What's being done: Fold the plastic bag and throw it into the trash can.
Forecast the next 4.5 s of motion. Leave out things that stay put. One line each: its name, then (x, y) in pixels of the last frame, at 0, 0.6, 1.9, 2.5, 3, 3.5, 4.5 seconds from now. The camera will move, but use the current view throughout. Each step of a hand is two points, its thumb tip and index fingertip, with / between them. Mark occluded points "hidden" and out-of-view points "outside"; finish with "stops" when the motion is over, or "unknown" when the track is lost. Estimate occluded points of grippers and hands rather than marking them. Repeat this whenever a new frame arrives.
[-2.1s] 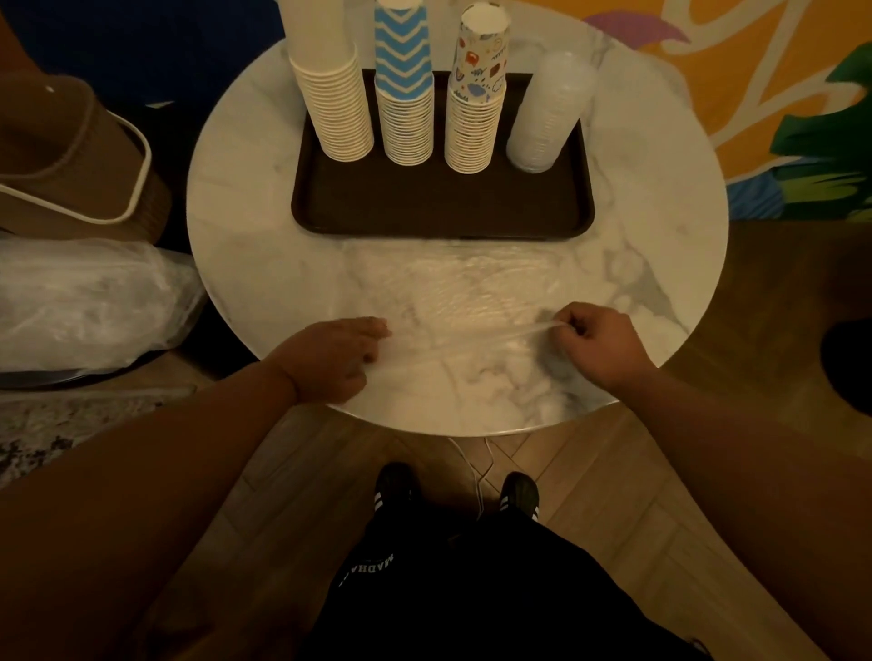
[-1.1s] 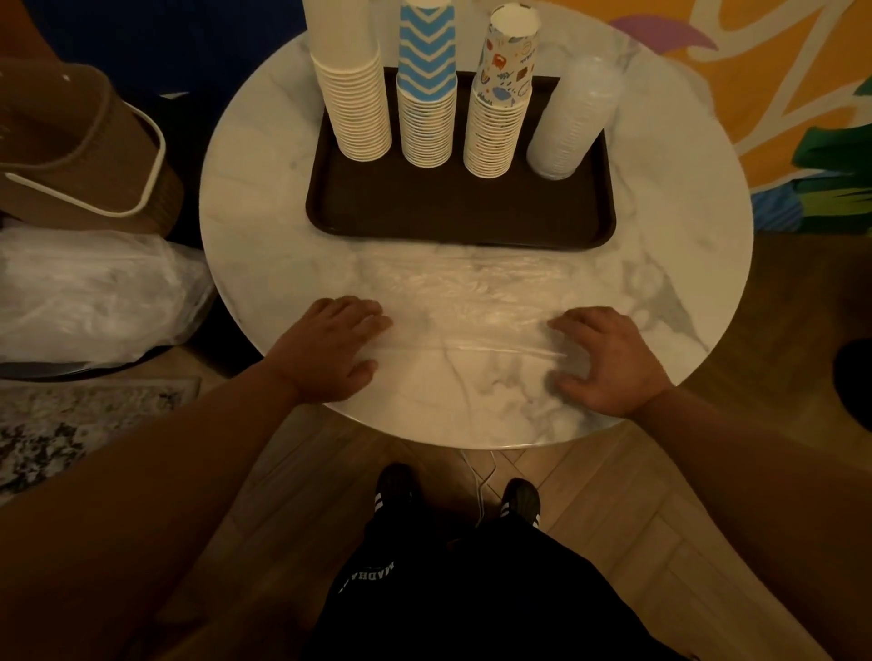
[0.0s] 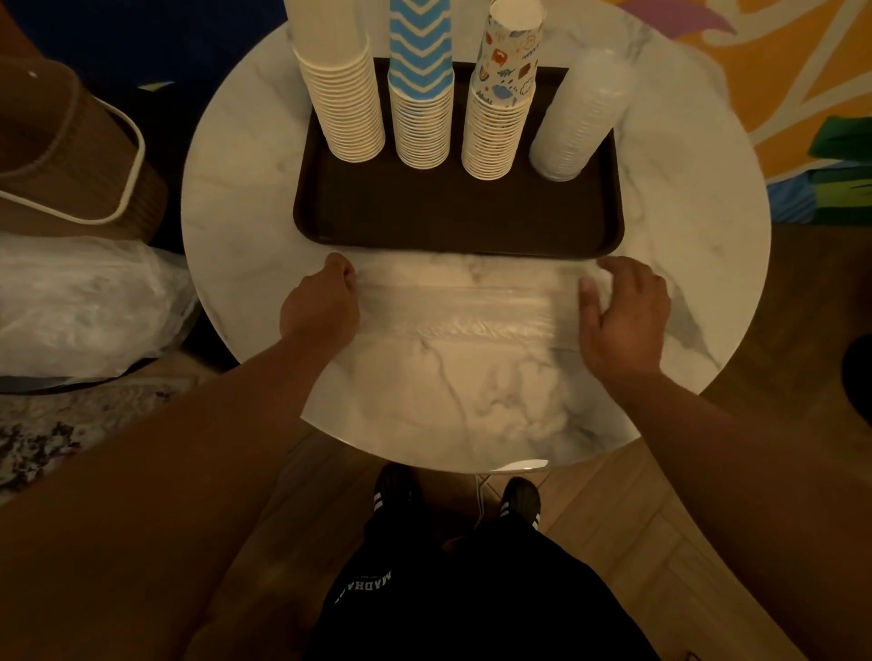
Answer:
clear plastic bag: (470, 313) (470, 306) (473, 315) (474, 309) (468, 298) (468, 289) (465, 290)
left hand: (345, 272)/(343, 272) (488, 343)/(481, 290) (396, 333)/(385, 322) (364, 309)/(374, 304) (350, 289)/(354, 285) (362, 261)/(354, 261) (414, 326)/(390, 271)
right hand: (591, 274)/(600, 262) (517, 318)/(520, 276) (558, 355)/(555, 342) (574, 330)/(572, 330) (578, 313)/(573, 308) (585, 287)/(592, 278) (538, 320)/(553, 279)

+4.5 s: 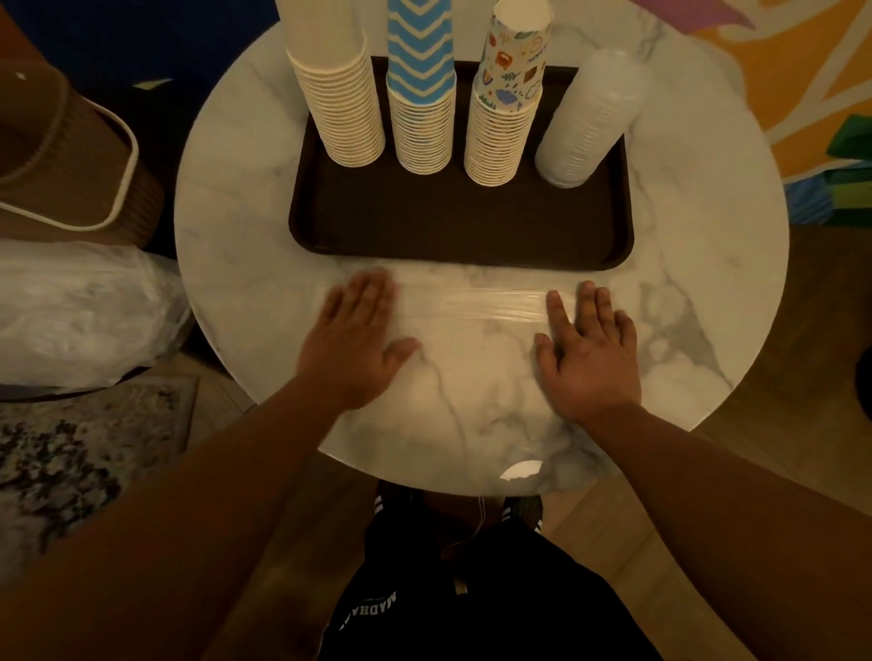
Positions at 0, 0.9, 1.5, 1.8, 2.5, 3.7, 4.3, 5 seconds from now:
clear plastic bag: (466, 303) (503, 318) (670, 258) outside hidden hidden hidden (826, 386)
left hand: (413, 340)/(389, 281) (469, 335)/(456, 329) (598, 219)/(592, 217) (758, 87)/(664, 32) unknown
right hand: (543, 335)/(559, 291) (532, 346)/(562, 286) (639, 159)/(608, 140) outside unknown

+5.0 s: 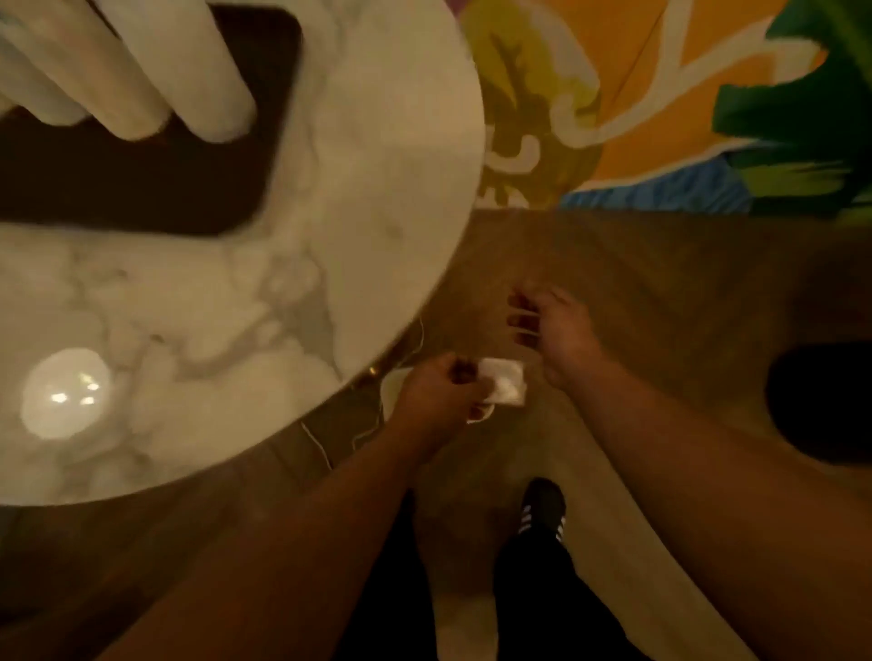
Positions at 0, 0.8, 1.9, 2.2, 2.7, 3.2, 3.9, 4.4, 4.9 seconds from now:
clear plastic bag: (501, 382) (458, 394) (395, 460) (320, 539) hidden hidden hidden hidden hidden
left hand: (487, 384)/(482, 375) (451, 393)/(448, 395) (430, 376)/(431, 384) (147, 312)/(168, 328) outside outside outside outside outside
right hand: (525, 288)/(513, 292) (476, 360)/(470, 359) (446, 316)/(441, 328) (169, 284)/(200, 293) outside outside outside outside outside

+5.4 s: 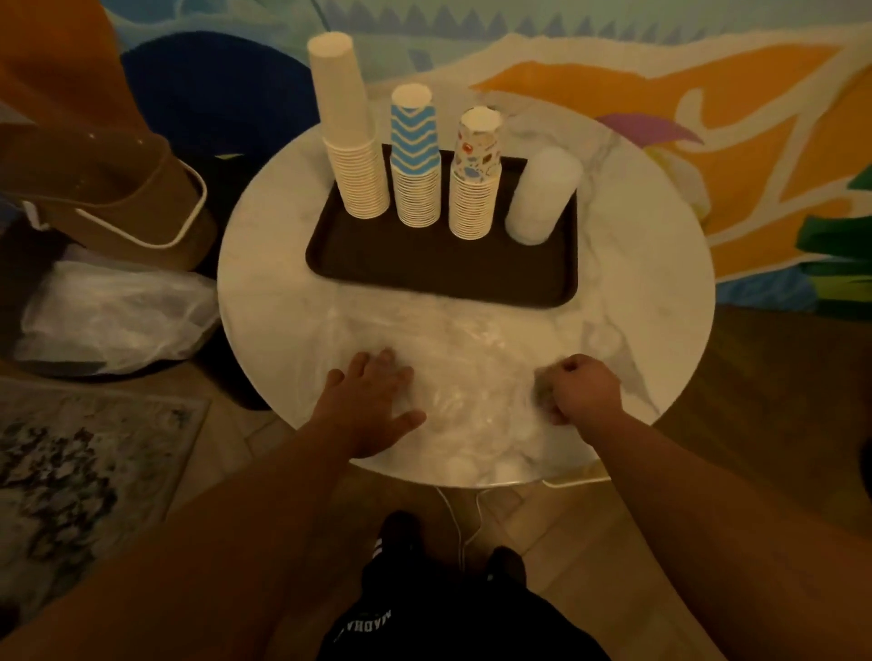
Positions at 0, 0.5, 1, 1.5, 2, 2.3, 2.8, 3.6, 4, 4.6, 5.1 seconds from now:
clear plastic bag: (443, 382) (424, 385) (422, 380) (410, 377) (404, 377) (407, 376) (393, 374) (427, 338) (428, 350) (444, 344) (418, 347)
left hand: (423, 412)/(409, 363) (416, 421)/(407, 364) (416, 415)/(407, 363) (422, 368)/(409, 315) (421, 338)/(419, 303) (402, 341)/(392, 300) (347, 441)/(361, 391) (338, 324)/(338, 308) (343, 303)/(328, 304) (419, 365)/(425, 330) (517, 378)/(520, 338)
right hand: (550, 373)/(548, 381) (527, 328)/(536, 333) (505, 321)/(527, 318) (436, 374)/(460, 330) (439, 338)/(456, 310) (438, 349)/(459, 311) (418, 445)/(430, 390) (519, 324)/(514, 347) (524, 334)/(536, 345) (535, 348)/(541, 341) (499, 372)/(513, 327)

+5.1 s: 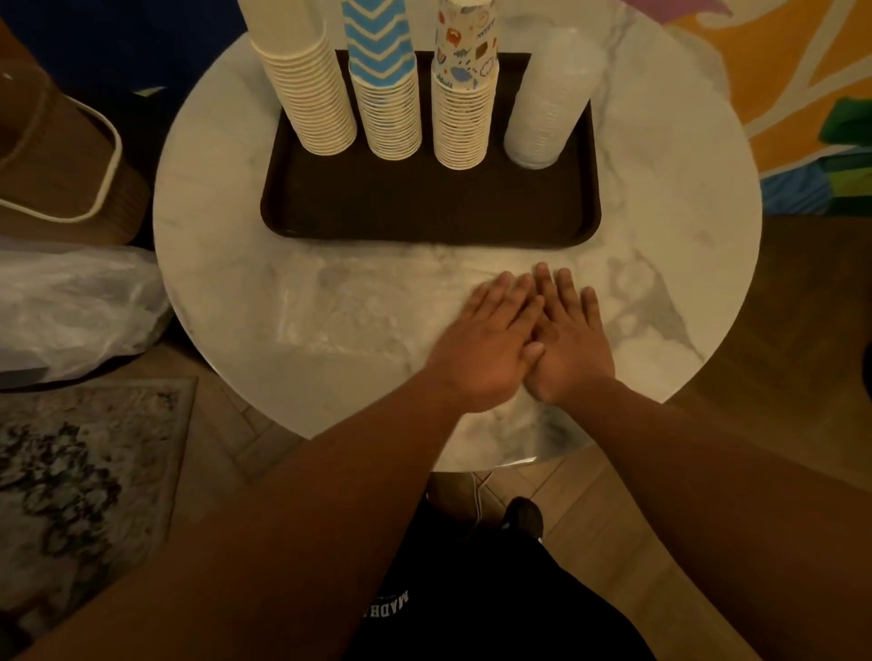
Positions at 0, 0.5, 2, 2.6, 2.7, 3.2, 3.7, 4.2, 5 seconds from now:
clear plastic bag: (416, 311) (435, 310) (424, 301) (408, 298) (408, 298) (412, 302) (415, 305) (418, 294) (408, 290)
left hand: (540, 339)/(538, 289) (368, 304)/(346, 259) (318, 262)/(317, 264) (479, 322)/(475, 281) (530, 344)/(525, 286) (335, 331)/(316, 273) (315, 318)/(309, 317) (302, 279)/(309, 277) (306, 254)/(290, 247)
right hand: (515, 332)/(527, 276) (518, 318)/(528, 273) (538, 259)/(558, 247) (502, 315)/(513, 271) (499, 326)/(511, 272) (504, 316)/(512, 270) (520, 327)/(521, 323) (534, 285)/(531, 287) (493, 318)/(506, 275)

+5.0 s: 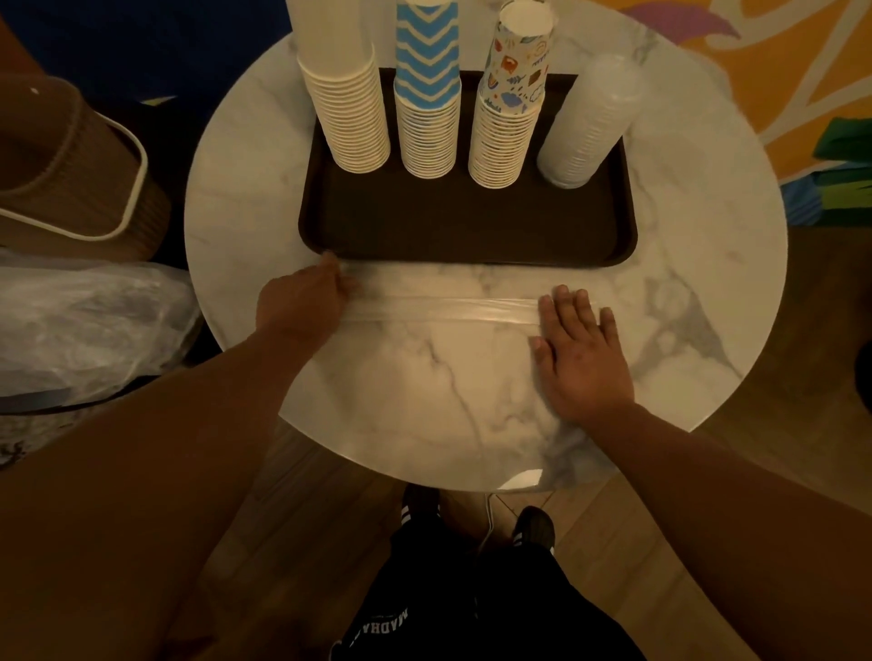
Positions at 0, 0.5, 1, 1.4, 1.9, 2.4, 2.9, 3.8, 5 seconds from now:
clear plastic bag: (450, 309) (442, 306) (457, 312) (496, 318) (458, 295) (636, 40) outside hidden hidden
left hand: (347, 274)/(327, 266) (529, 344)/(512, 291) (403, 302)/(379, 274) (461, 315)/(452, 302) (497, 267)/(501, 248) outside outside unknown
right hand: (539, 338)/(546, 295) (536, 339)/(545, 296) (538, 338)/(546, 296) (535, 336)/(543, 294) (519, 265)/(507, 243) outside unknown

